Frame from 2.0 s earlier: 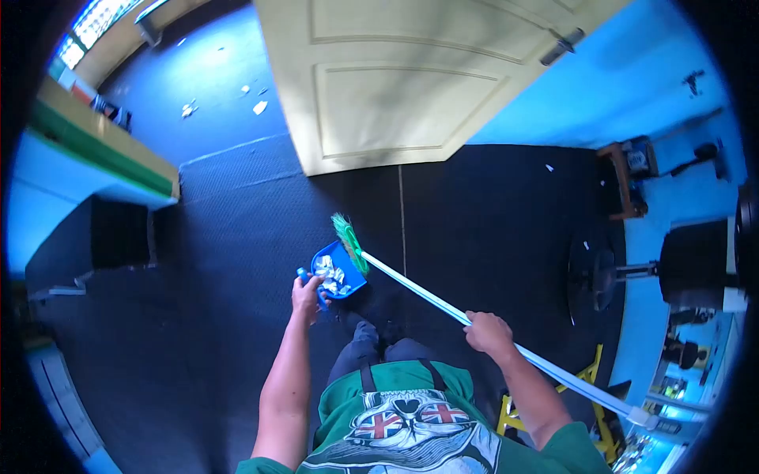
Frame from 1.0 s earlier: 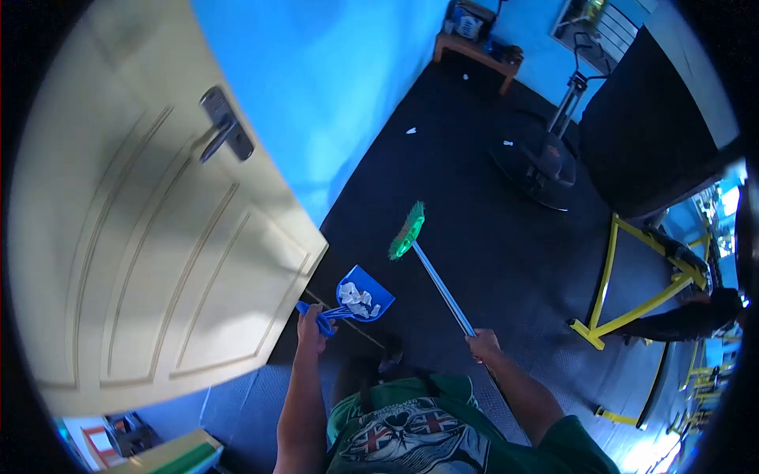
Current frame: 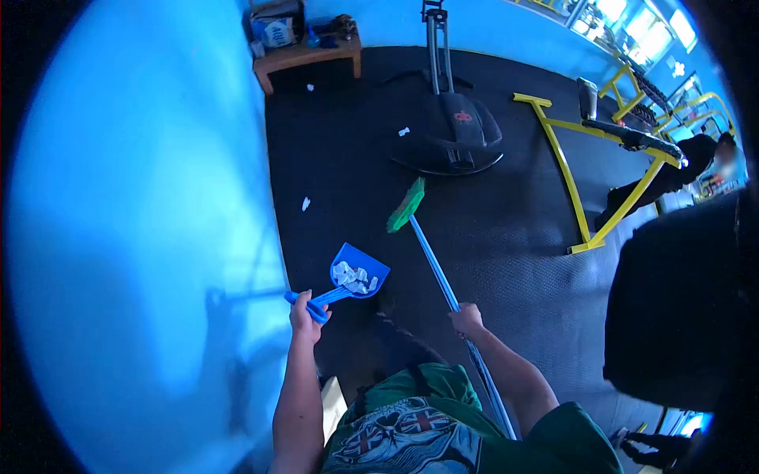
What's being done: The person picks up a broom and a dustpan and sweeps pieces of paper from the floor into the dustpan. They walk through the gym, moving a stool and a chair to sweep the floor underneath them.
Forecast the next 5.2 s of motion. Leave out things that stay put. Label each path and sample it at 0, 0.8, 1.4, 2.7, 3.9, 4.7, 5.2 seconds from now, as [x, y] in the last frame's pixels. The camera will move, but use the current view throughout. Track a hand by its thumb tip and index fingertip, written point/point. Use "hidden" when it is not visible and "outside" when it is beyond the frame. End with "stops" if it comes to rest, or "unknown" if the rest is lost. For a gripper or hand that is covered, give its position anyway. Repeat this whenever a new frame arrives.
green broom with white handle: [448, 294] [412, 147] [421, 112] [426, 81] [378, 39] [328, 37] [321, 35]
blue long-handled dustpan: [350, 278] [350, 123] [369, 85] [362, 68] [313, 63] [291, 64] [291, 71]
pile of crumpled white paper: [352, 277] [351, 124] [369, 86] [361, 69] [313, 63] [291, 64] [290, 72]
white paper scrap: [403, 132] [403, 132] [405, 130] [374, 136] hidden hidden hidden
left hand: [308, 291]/[310, 296] [309, 115]/[308, 123] [347, 73]/[342, 78] [353, 57]/[348, 66] [303, 61]/[302, 71] [290, 62]/[291, 73] [290, 67]/[293, 81]
right hand: [454, 316]/[453, 318] [420, 172]/[424, 172] [421, 123]/[427, 125] [434, 85]/[437, 88] [386, 36]/[389, 39] [338, 32]/[338, 33] [336, 23]/[332, 26]

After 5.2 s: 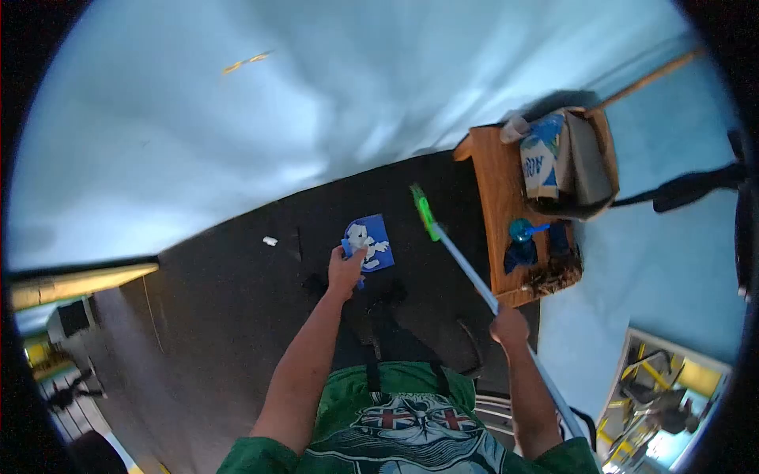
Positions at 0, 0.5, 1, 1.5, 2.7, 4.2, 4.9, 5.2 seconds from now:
green broom with white handle: [483, 287] [418, 281] [265, 247] [242, 288] [202, 296] [167, 406] [184, 454] [174, 454]
blue long-handled dustpan: [366, 245] [298, 275] [213, 328] [200, 341] [200, 360] [191, 455] outside outside
pile of crumpled white paper: [365, 244] [299, 275] [213, 328] [204, 343] [200, 359] [190, 454] outside outside
white paper scrap: [270, 241] [270, 241] [270, 241] [273, 281] hidden hidden hidden hidden
left hand: [363, 248]/[349, 250] [275, 292]/[278, 293] [210, 346]/[217, 347] [192, 342]/[201, 345] [203, 388]/[211, 385] outside/[216, 473] outside outside
right hand: [500, 323]/[503, 309] [468, 321]/[464, 305] [284, 256]/[280, 238] [251, 286]/[252, 273] [212, 268]/[209, 260] [159, 389]/[158, 381] [180, 449]/[179, 444] [173, 450]/[173, 446]

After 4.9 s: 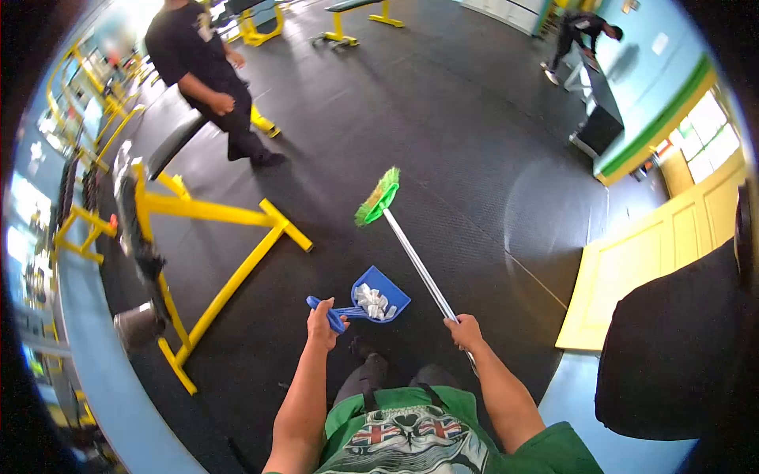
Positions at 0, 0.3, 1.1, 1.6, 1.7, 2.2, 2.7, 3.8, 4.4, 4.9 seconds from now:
green broom with white handle: [434, 292] [447, 245] [530, 201] [583, 219] [588, 218] [609, 212] [617, 209] [643, 212] [647, 243] [657, 234]
blue long-handled dustpan: [371, 300] [368, 260] [456, 195] [507, 194] [515, 195] [550, 193] [574, 192] [608, 208] [615, 214] [616, 220]
pile of crumpled white paper: [372, 302] [369, 264] [456, 199] [508, 195] [516, 197] [550, 193] [575, 192] [608, 207] [616, 213] [616, 219]
left hand: [330, 301]/[330, 307] [340, 220]/[338, 228] [480, 118]/[474, 125] [554, 130]/[547, 134] [563, 133]/[556, 137] [598, 139]/[592, 143] [623, 148]/[618, 149] [652, 174]/[648, 175] [658, 189]/[654, 189] [660, 199]/[657, 198]
right hand: [447, 322]/[451, 328] [455, 278]/[459, 287] [530, 220]/[526, 231] [583, 227]/[582, 236] [590, 225]/[587, 233] [610, 216]/[608, 222] [618, 211]/[616, 216] [642, 208]/[641, 207] [645, 233]/[644, 239] [658, 223]/[658, 231]

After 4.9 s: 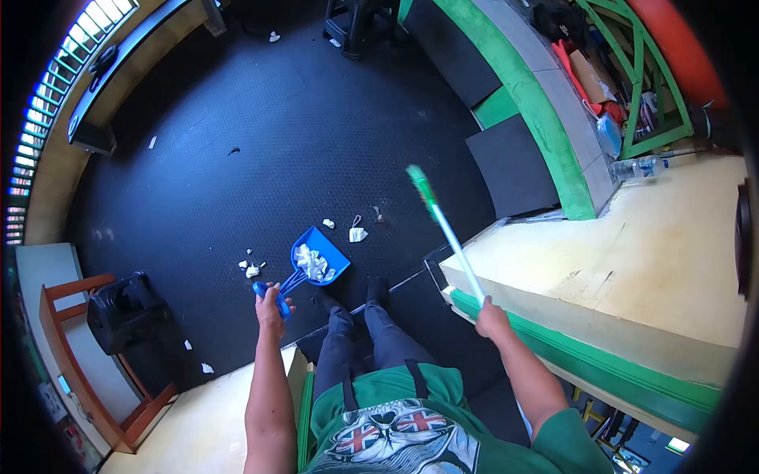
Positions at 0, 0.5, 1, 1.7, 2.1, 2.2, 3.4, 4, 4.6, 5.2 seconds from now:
green broom with white handle: [472, 278] [428, 287] [506, 251] [465, 201] [519, 192] [516, 199] [492, 167] [523, 137] [509, 39] [501, 85]
left hand: [276, 286]/[272, 284] [276, 273]/[269, 271] [278, 281]/[239, 262] [520, 172]/[512, 179] [576, 177]/[556, 175] [568, 197]/[552, 194] [606, 177]/[597, 159] [588, 96]/[574, 88] outside [514, 2]/[499, 8]
right hand: [484, 318]/[491, 300] [439, 316]/[443, 306] [480, 243]/[487, 240] [426, 254]/[430, 250] [486, 206]/[487, 199] [492, 208]/[492, 202] [439, 179]/[442, 179] [489, 162]/[492, 163] [463, 83]/[468, 85] [486, 137]/[490, 140]

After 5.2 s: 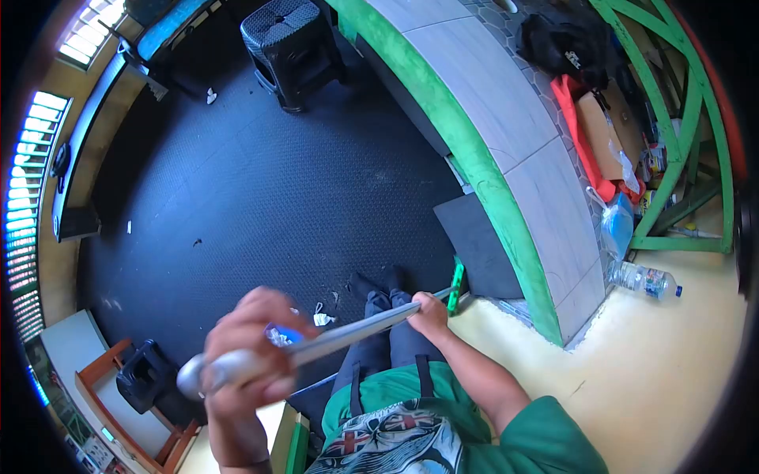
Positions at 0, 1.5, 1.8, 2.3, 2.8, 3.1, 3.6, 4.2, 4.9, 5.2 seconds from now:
green broom with white handle: [391, 316] [294, 252] [291, 256] [298, 256] [295, 129] [261, 119] [187, 113] [159, 178] [150, 130] [122, 64]
left hand: [293, 396]/[280, 372] outside/[213, 455] unknown
right hand: [409, 303]/[415, 304] [306, 244]/[308, 244] [307, 261]/[310, 257] [307, 273]/[308, 267] [331, 156]/[335, 149] [302, 148]/[301, 142] [258, 149]/[258, 142] [219, 214]/[216, 210] [204, 176]/[204, 172] [167, 116]/[168, 109]

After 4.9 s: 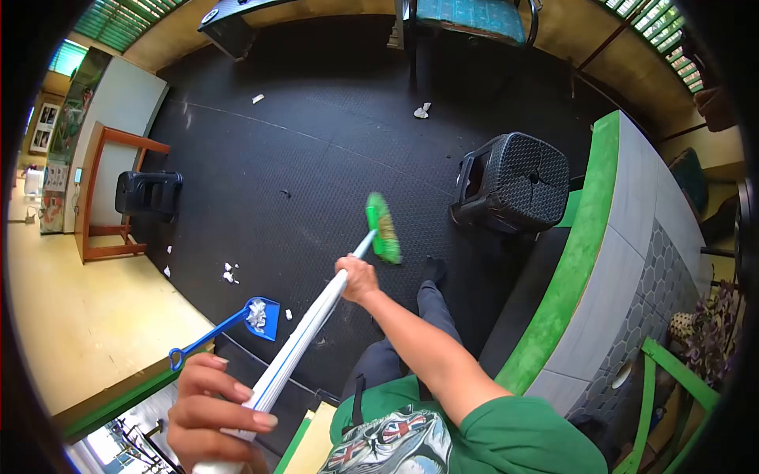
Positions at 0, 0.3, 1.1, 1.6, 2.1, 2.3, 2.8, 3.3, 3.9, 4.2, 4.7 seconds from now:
green broom with white handle: [334, 288] [380, 204] [310, 208] [401, 81] [530, 84] [531, 90] [519, 86] [537, 103] [558, 266] [540, 346] [516, 361]
black plastic stool: [512, 185] [512, 185] [512, 185] [512, 185] [509, 191] [504, 193] [500, 201] [489, 229] [437, 334] [422, 360] [417, 365]
right hand: [338, 277]/[342, 274] [366, 225]/[373, 220] [309, 246]/[313, 238] [455, 156]/[463, 139] [524, 162]/[534, 173] [520, 163]/[527, 172] [511, 173]/[519, 179] [505, 213]/[515, 220] [447, 346]/[458, 351] [427, 377]/[437, 381] [418, 382]/[427, 388]

